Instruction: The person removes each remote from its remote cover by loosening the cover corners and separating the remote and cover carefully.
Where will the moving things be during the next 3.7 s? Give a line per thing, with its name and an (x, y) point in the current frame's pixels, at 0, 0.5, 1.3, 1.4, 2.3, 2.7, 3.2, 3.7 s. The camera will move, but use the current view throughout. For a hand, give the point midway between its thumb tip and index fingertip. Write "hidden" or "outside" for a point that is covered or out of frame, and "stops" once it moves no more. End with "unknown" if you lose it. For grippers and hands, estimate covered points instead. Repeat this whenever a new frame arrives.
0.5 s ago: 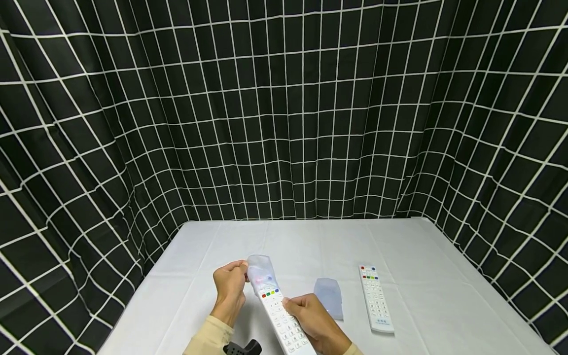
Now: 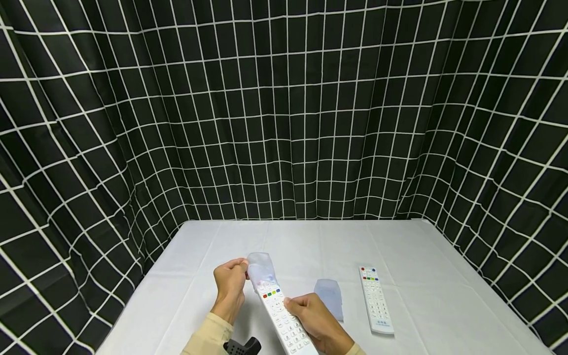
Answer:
white remote control: (284, 318) (289, 321) (282, 296) (280, 293) (273, 299) stops
translucent silicone remote cover: (262, 270) (252, 270) (236, 269) (235, 270) (234, 284) (235, 287) (234, 292) (236, 302)
right hand: (285, 306) (292, 315) (288, 284) (287, 282) (283, 289) (284, 290) (288, 293) (290, 295)

